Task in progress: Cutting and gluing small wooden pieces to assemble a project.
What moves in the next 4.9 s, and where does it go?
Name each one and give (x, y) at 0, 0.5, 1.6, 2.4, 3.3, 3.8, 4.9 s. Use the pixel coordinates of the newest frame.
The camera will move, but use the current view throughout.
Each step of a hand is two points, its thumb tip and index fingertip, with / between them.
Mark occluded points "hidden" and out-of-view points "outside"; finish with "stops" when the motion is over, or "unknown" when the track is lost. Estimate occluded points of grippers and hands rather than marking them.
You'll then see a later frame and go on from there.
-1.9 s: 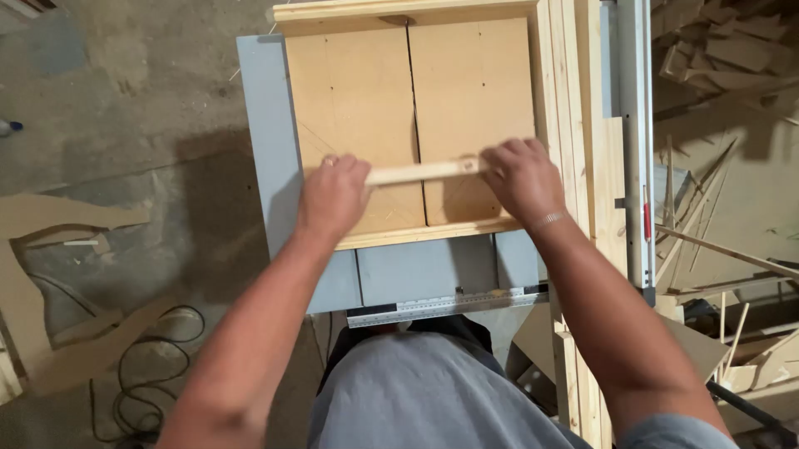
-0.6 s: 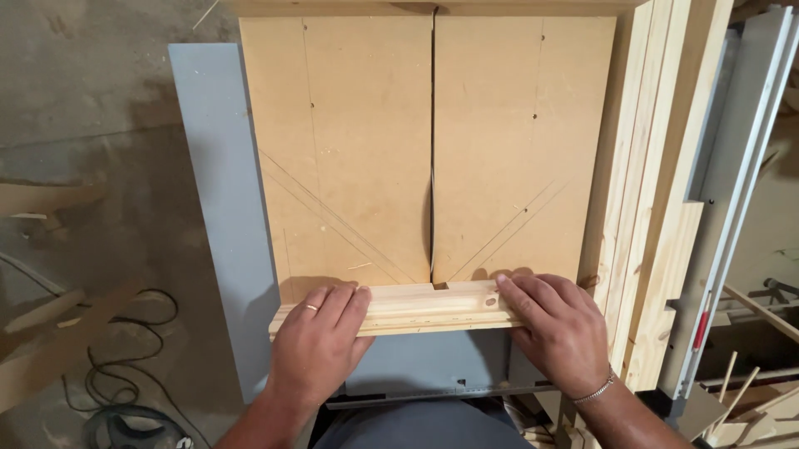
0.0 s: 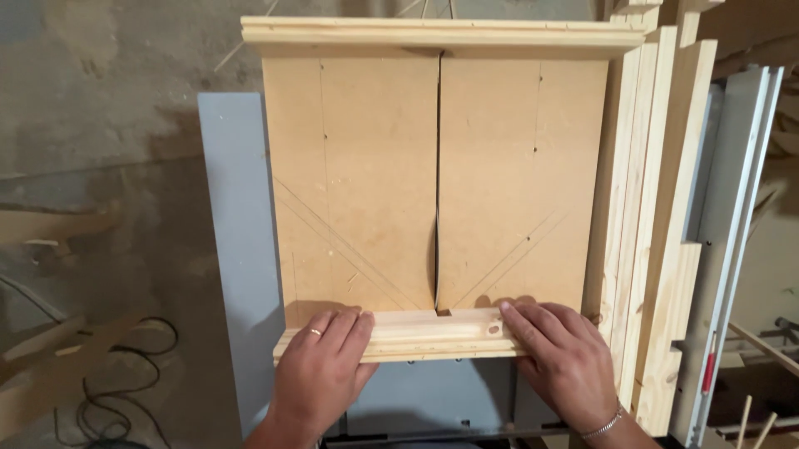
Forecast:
notched pine strip with a dark knot: (432, 326) (431, 322) (432, 318) (432, 316) (434, 282) (433, 218) (435, 331)
wooden crosscut sled: (438, 193) (437, 190) (438, 186) (439, 184) (440, 143) (436, 76) (435, 201)
left hand: (374, 351)/(369, 317) (373, 350)/(366, 312) (372, 345)/(367, 309) (371, 346)/(369, 305) (371, 314)/(370, 274) (378, 249)/(364, 211) (396, 362)/(365, 329)
right hand: (518, 340)/(504, 305) (519, 339)/(503, 300) (522, 334)/(505, 297) (527, 333)/(506, 295) (528, 304)/(510, 260) (510, 242)/(511, 202) (486, 361)/(501, 314)

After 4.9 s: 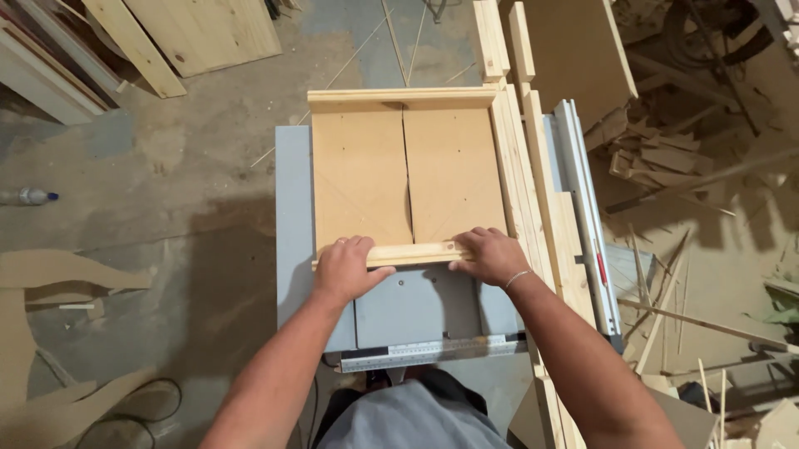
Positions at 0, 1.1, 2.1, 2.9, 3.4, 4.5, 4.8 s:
notched pine strip with a dark knot: (415, 251) (415, 258) (426, 280) (416, 257) (416, 267) (414, 237) (412, 228)
wooden crosscut sled: (407, 176) (406, 188) (406, 188) (406, 188) (409, 189) (407, 158) (407, 150)
left hand: (390, 271)/(369, 252) (382, 272)/(366, 251) (396, 309)/(391, 271) (382, 271)/(378, 258) (374, 291)/(375, 263) (368, 263)/(371, 229) (371, 243)/(372, 219)
right hand: (450, 268)/(457, 242) (484, 229)/(490, 245) (502, 225)/(497, 227) (468, 258)/(474, 246) (468, 284)/(467, 254) (473, 244)/(467, 221) (470, 241)/(468, 216)

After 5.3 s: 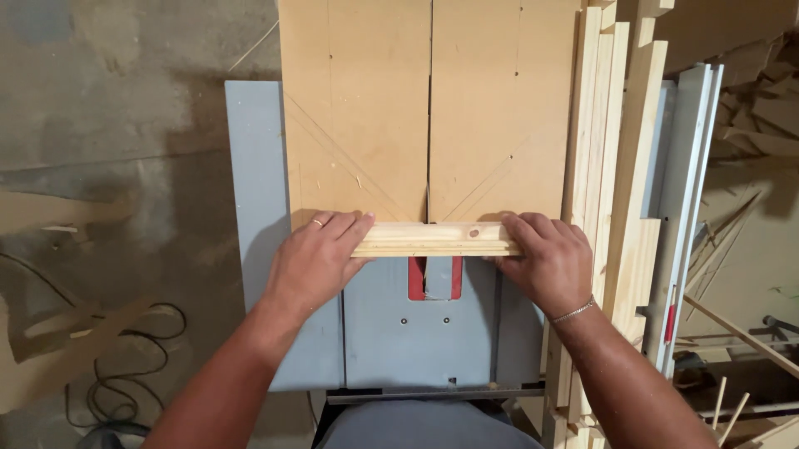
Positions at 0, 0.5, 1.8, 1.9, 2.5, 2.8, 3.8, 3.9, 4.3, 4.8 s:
left hand: (367, 255)/(370, 219) (367, 257)/(373, 218) (372, 259)/(359, 230) (372, 265)/(360, 235) (374, 263)/(372, 231) (371, 266)/(373, 231) (372, 264)/(373, 227) (370, 265)/(373, 227) (369, 262)/(375, 222) (369, 260)/(376, 217)

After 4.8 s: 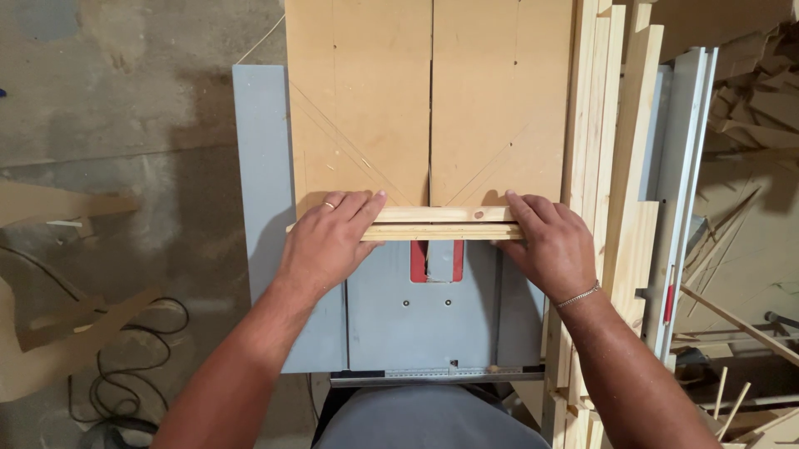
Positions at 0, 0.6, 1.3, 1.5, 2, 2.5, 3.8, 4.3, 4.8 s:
notched pine strip with a dark knot: (432, 215) (426, 214) (424, 269) (426, 291) (442, 326) (408, 380) (358, 369) (372, 357) (359, 424)
wooden crosscut sled: (431, 95) (431, 93) (431, 152) (429, 181) (423, 186) stops
notched pine strip: (633, 289) (633, 289) (633, 289) (633, 289) (633, 289) (633, 289) hidden hidden outside
left hand: (373, 243)/(380, 199) (373, 242)/(377, 198) (387, 298)/(369, 263) (383, 317)/(369, 285) (368, 362)/(364, 317) (381, 416)/(367, 407) (348, 383)/(350, 366) (358, 353)/(357, 334) outside/(350, 425)
right hand: (502, 239)/(509, 193) (502, 238)/(500, 196) (482, 297)/(492, 257) (486, 318)/(499, 280) (566, 283)/(554, 293) (579, 372)/(566, 351) (672, 284)/(667, 263) unknown

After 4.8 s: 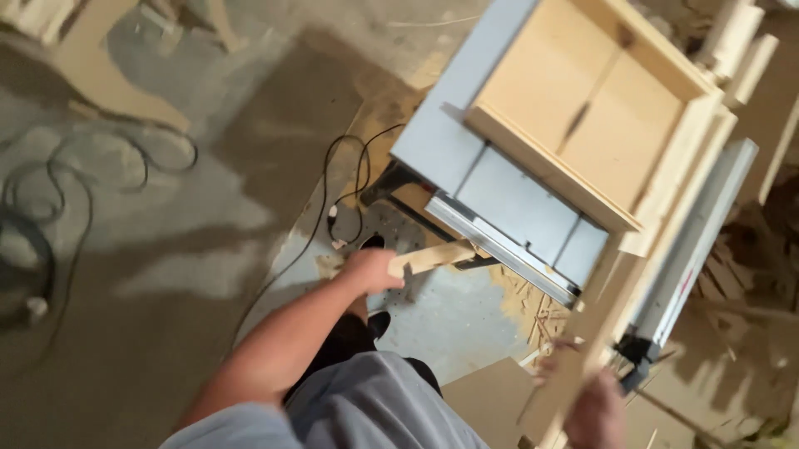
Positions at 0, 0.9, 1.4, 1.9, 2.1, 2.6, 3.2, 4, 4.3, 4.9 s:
notched pine strip with a dark knot: (409, 263) (477, 265) (500, 192) (496, 177) (484, 181) (495, 189) (511, 187) (523, 218) (528, 217) (495, 216)
notched pine strip: (558, 389) (476, 275) (475, 217) (464, 187) (463, 187) (467, 192) (482, 189) (494, 218) (500, 210) (487, 210)
left hand: (404, 284)/(393, 266) (453, 296)/(465, 287) (484, 215)/(497, 207) (468, 205)/(490, 176) (460, 218)/(480, 182) (483, 218)/(486, 200) (529, 215)/(491, 197) (510, 255)/(503, 216) (519, 234)/(505, 211) (490, 231)/(481, 214)
right hand: (587, 367)/(559, 345) (511, 354)/(491, 301) (481, 286)/(502, 275) (479, 234)/(499, 197) (479, 231)/(497, 198) (475, 241)/(489, 224) (481, 234)/(501, 221) (514, 246)/(525, 202) (514, 232)/(522, 219) (495, 216)/(490, 216)

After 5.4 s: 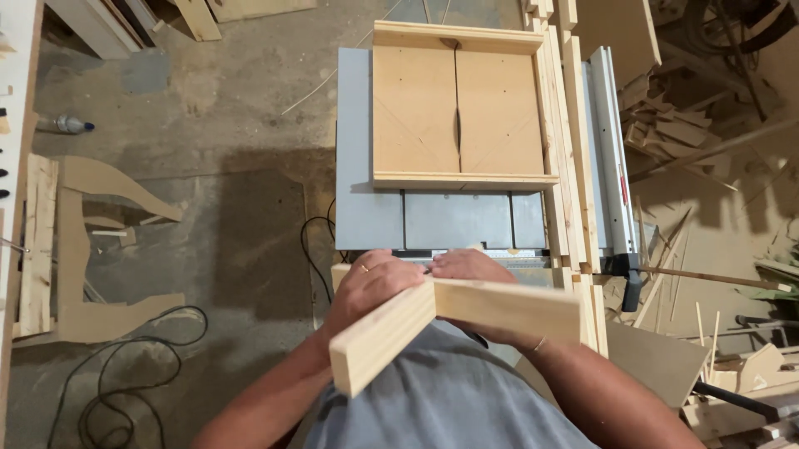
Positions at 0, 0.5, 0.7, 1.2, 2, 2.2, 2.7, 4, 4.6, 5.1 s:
notched pine strip with a dark knot: (439, 298) (438, 303) (438, 302) (442, 303) (451, 298) (447, 288) (432, 284) (438, 269) (425, 263) (429, 250)
notched pine strip: (424, 303) (424, 308) (422, 305) (426, 308) (436, 301) (437, 290) (432, 283) (438, 269) (433, 274) (430, 262)
left hand: (419, 323)/(424, 280) (430, 316)/(430, 290) (432, 316)/(426, 287) (444, 313)/(434, 289) (447, 307)/(444, 284) (441, 310)/(432, 287) (430, 294)/(430, 287) (428, 297)/(428, 280) (392, 279)/(405, 275) (401, 266)/(416, 253)
right hand: (439, 315)/(437, 275) (461, 320)/(434, 282) (436, 321)/(431, 291) (456, 320)/(449, 276) (455, 316)/(461, 295) (446, 308)/(457, 295) (440, 280)/(440, 288) (456, 301)/(444, 275) (470, 317)/(438, 277) (467, 301)/(443, 275)

